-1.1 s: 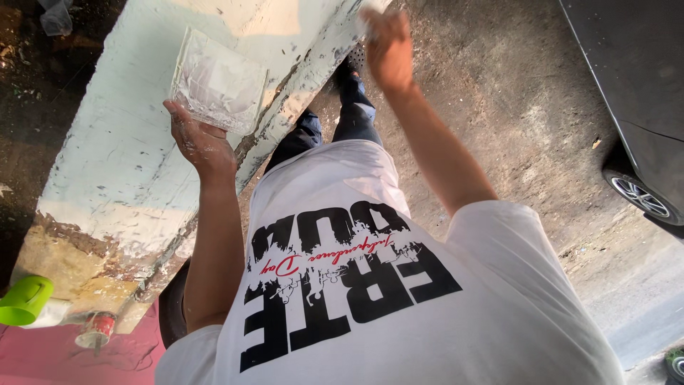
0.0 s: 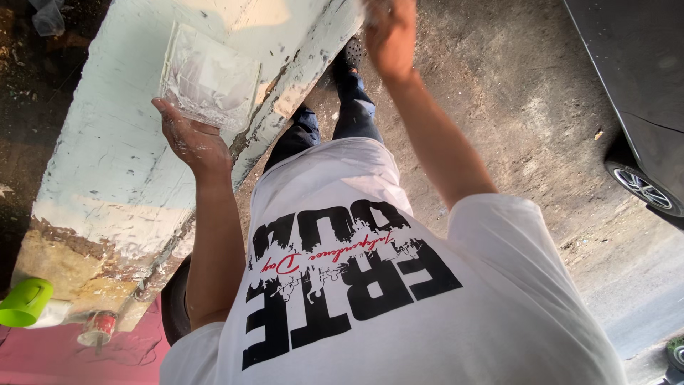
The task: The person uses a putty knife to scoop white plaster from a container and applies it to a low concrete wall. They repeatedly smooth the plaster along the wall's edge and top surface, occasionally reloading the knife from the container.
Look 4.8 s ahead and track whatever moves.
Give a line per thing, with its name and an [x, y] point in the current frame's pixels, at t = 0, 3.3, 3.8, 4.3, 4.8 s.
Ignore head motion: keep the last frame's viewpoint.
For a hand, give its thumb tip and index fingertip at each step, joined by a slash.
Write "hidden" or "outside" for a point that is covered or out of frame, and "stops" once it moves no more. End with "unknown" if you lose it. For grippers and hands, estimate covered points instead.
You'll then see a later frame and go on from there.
square plaster mixing board: [211, 77] [223, 92] [221, 88] [228, 96] [240, 82]
putty knife: [373, 9] hidden [333, 24] [334, 45] [335, 68]
left hand: [157, 109]/[168, 93] [165, 124]/[175, 98] [161, 121]/[176, 90] [164, 113]/[186, 85] [189, 100]/[197, 86]

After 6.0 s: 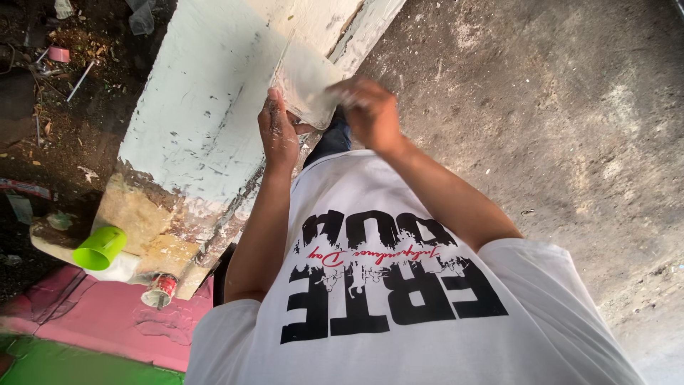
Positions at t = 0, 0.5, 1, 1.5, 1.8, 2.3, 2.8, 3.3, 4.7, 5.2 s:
square plaster mixing board: [307, 82] [308, 101] [300, 83] [310, 83] [304, 83] [297, 78] [292, 97] [292, 99] [282, 93] [287, 90]
putty knife: [333, 98] [339, 96] [348, 85] [332, 52] [342, 85] [334, 91] outside outside hidden [346, 91]
left hand: [272, 91]/[294, 86] [250, 86]/[277, 79] [267, 98]/[286, 91] [285, 98]/[298, 97] [277, 93]/[285, 92] [266, 88]/[277, 86] [258, 106]/[270, 105] [259, 109]/[271, 105] [246, 107]/[264, 108] [247, 104]/[267, 104]
right hand: [352, 96]/[331, 91] [376, 100]/[346, 109] [356, 95]/[339, 71] [348, 72]/[336, 54] [353, 85]/[334, 77] [371, 101]/[349, 90] [409, 25]/[396, 9] [409, 18]/outside unknown

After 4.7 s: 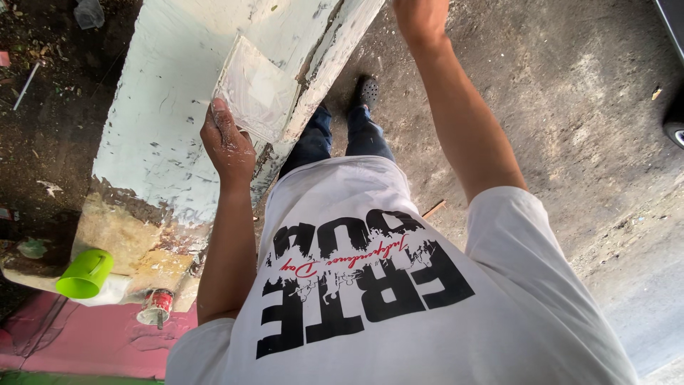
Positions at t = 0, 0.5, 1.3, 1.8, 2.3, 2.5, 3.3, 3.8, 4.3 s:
square plaster mixing board: [256, 89] [262, 87] [258, 89] [259, 88] [251, 84] [256, 95] [208, 143] [196, 180] [183, 175]
putty knife: hidden [319, 91] [306, 118] outside [343, 64] outside [270, 89] [234, 137] [179, 141]
left hand: [218, 101]/[236, 104] [220, 98]/[240, 99] [212, 102]/[238, 103] [209, 100]/[224, 92] [201, 104]/[219, 86] [196, 111]/[219, 87] [186, 176]/[197, 155] [198, 208]/[198, 195] [187, 207]/[189, 192]

